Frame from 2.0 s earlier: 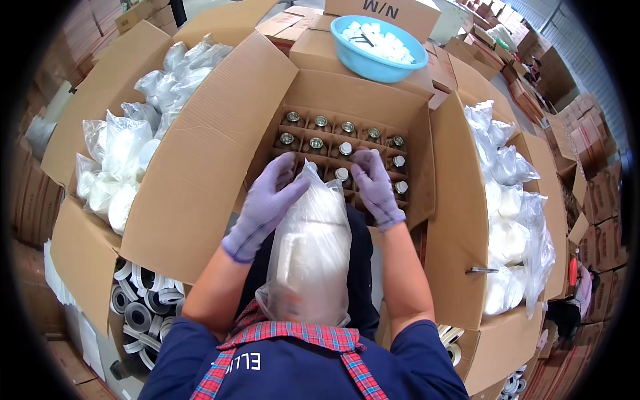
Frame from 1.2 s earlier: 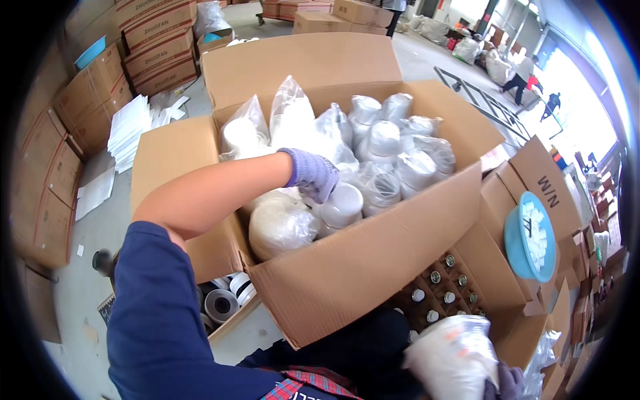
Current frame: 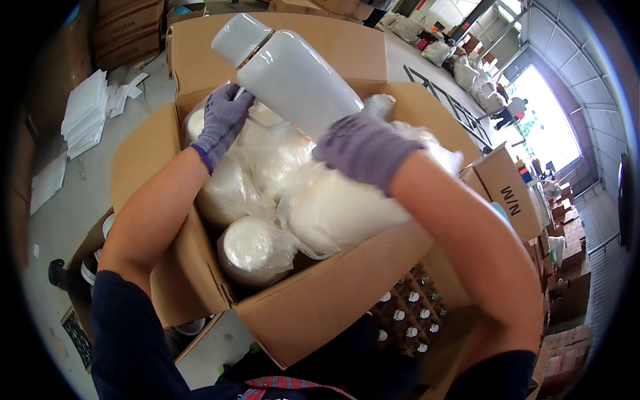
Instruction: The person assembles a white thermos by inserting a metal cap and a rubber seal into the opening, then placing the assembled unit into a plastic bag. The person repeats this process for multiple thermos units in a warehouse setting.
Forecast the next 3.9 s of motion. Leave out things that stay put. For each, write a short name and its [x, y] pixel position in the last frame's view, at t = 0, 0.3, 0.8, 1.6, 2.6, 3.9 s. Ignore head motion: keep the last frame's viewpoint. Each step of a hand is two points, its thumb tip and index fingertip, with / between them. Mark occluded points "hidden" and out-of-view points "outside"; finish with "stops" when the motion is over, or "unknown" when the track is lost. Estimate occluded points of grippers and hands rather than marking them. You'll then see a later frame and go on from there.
bagged cream thermos: [345, 208] [332, 213] [335, 208] stops
white thermos body with handle: [300, 88] [304, 89] [418, 101] [386, 386] [390, 389] outside
silver glass thermos liner: [442, 354] [442, 354] [442, 354] [442, 354] [453, 342] hidden
white thermos cup lid: [240, 40] [239, 43] outside hidden hidden hidden
left hand: [246, 91]/[245, 96] [249, 94]/[250, 94] [316, 94]/[317, 94] [377, 364]/[396, 351] [441, 326]/[442, 308] outside/[405, 391]
right hand: [340, 156]/[330, 148] [272, 216]/[275, 209] [448, 305]/[446, 276] [405, 375]/[407, 371] [468, 339]/[484, 323] outside

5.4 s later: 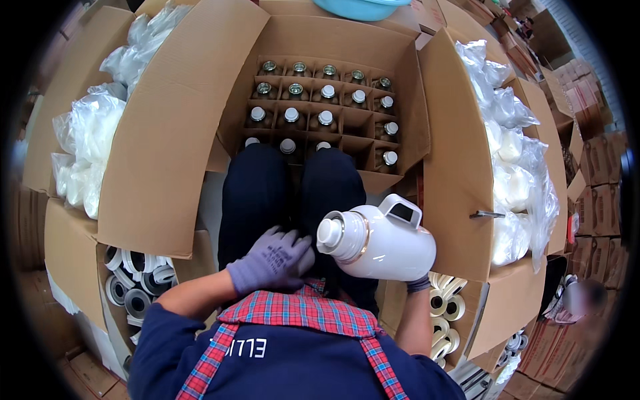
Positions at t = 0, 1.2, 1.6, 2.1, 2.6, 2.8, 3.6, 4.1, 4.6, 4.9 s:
white thermos body with handle: [387, 245] [362, 207] [328, 197] [301, 206] [303, 222] stops
round white thermos base with black center: hidden hidden hidden [178, 275] [296, 134] [286, 135] [250, 157] [291, 159] [134, 157] [145, 162]
white thermos cup lid: hidden [318, 244] [309, 266] [289, 276] [299, 272] [299, 272] hidden hidden hidden hidden
left hand: [297, 283]/[305, 232] [285, 252]/[283, 252] [164, 266]/[149, 260] [201, 310]/[185, 297] [288, 187]/[284, 125] [296, 189]/[270, 122] [117, 193]/[95, 193] [89, 208]/[69, 207] [139, 254]/[102, 254] [141, 222]/[111, 230]
right hand: [409, 243]/[408, 234] [382, 213]/[384, 173] [323, 144]/[314, 116] [282, 250]/[266, 193] [343, 148]/[364, 99] [303, 151]/[301, 115] [264, 166]/[269, 104] [304, 167]/[313, 109] [130, 168]/[99, 124] [141, 173]/[120, 131]

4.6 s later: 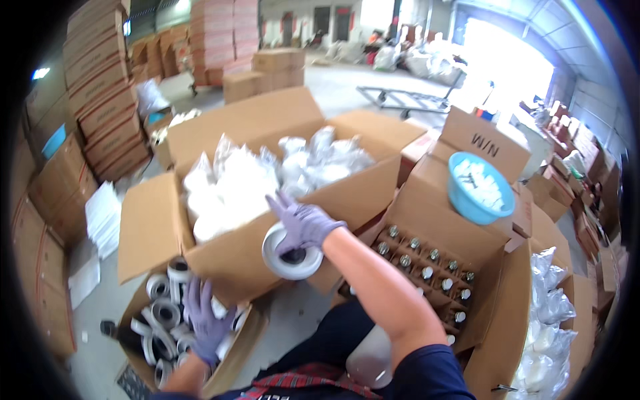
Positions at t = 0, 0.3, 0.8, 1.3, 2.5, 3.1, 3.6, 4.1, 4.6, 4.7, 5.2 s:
white thermos body with handle: [373, 358] [373, 358] [373, 358] [373, 358] [373, 358] [398, 334] [415, 318] [411, 321] [406, 320] [415, 316] [398, 338]
round white thermos base with black center: [292, 251] [292, 258] [231, 258] [266, 282] [441, 280] [423, 298] [423, 295] [419, 298] [422, 299] [423, 296] [417, 327]
left hand: [231, 304]/[204, 279] [238, 282]/[206, 263] [191, 259]/[176, 237] [242, 299]/[231, 254] [425, 306]/[429, 269] [398, 305]/[413, 295] [379, 270]/[386, 263] [391, 292]/[402, 290] [396, 292]/[407, 295] [393, 278]/[405, 273] [420, 310]/[424, 322]
right hand: [283, 254]/[275, 201] [282, 261]/[282, 219] [220, 255]/[229, 223] [263, 289]/[265, 242] [434, 294]/[455, 273] [432, 319]/[418, 303] [438, 318]/[436, 301] [431, 320]/[428, 303] [410, 359]/[416, 311] [424, 313]/[440, 292] [409, 364]/[418, 328]

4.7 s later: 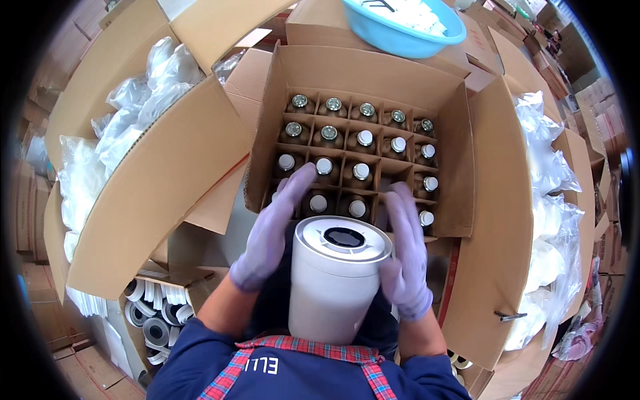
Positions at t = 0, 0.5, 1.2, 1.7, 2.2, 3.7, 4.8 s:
white thermos body with handle: [332, 298] [325, 319] [330, 357] [318, 355] [312, 366] [324, 355] [304, 276]
round white thermos base with black center: [343, 241] [338, 324] [361, 362] [347, 374] [344, 391] [365, 374] hidden
metal T-shaped wrench: [510, 316] [510, 316] [534, 313] [358, 394] outside [374, 383] hidden
left hand: [290, 203]/[314, 178] [356, 242]/[373, 252] [341, 314]/[348, 309] [358, 327]/[361, 322] [360, 333]/[359, 328] [319, 339]/[344, 314] [314, 316]/[311, 300]
right hand: [352, 279]/[380, 210] [340, 388]/[338, 334] [532, 322]/[539, 309] outside outside [391, 389]/[389, 384] [466, 289]/[491, 262]

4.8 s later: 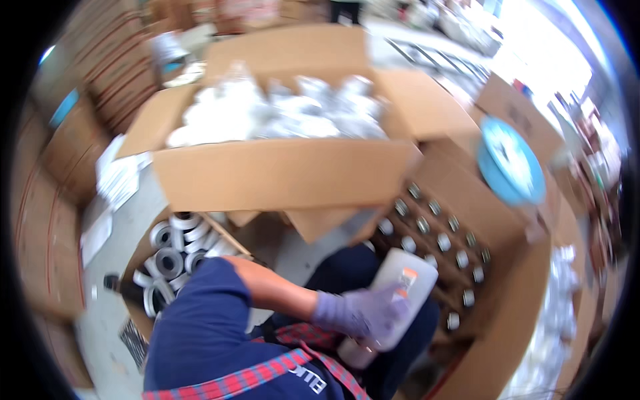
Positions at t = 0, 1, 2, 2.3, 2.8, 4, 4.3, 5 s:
white thermos body with handle: [393, 303] [382, 326] [382, 326] [382, 326] [382, 326] [382, 326] [396, 348] [596, 312]
clear plastic bag: hidden [283, 144] [377, 104] [476, 134] [461, 221] [404, 321] [414, 335] [594, 317]
white thermos cup lid: [357, 352] [414, 287] [414, 287] [414, 287] [414, 287] [414, 287] [443, 311] hidden
left hand: [377, 337]/[385, 323] [277, 153]/[281, 135] [408, 85]/[410, 73] [397, 180]/[402, 94] [420, 228]/[413, 224] [289, 325]/[308, 312] [352, 334]/[374, 310] [414, 303]/[422, 295]
right hand: [478, 366]/[502, 353] [497, 354]/[512, 349] [427, 187]/[443, 151] [500, 150]/[489, 151] [493, 255]/[495, 250] [404, 376]/[409, 360] [392, 326]/[382, 317] [598, 304]/[602, 293]

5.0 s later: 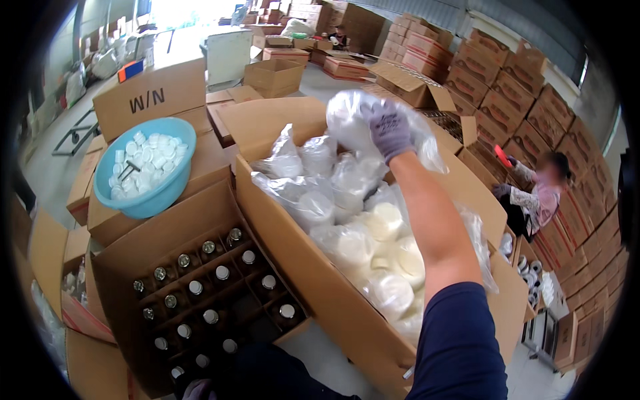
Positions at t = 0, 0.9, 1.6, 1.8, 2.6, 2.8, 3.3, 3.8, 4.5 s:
white thermos body with handle: hidden hidden hidden hidden [210, 383] [227, 375] outside outside outside
silver glass thermos liner: [211, 317] [211, 317] [211, 317] [211, 317] [211, 317] [211, 317] [211, 317] [211, 317] [198, 315]
right hand: [371, 118]/[362, 107] [232, 126]/[232, 116] [267, 120]/[265, 101] [183, 205]/[166, 189] [187, 380]/[204, 376] [229, 380]/[230, 362] [234, 394]/[227, 370] [253, 346]/[247, 328] [197, 318]/[191, 302]

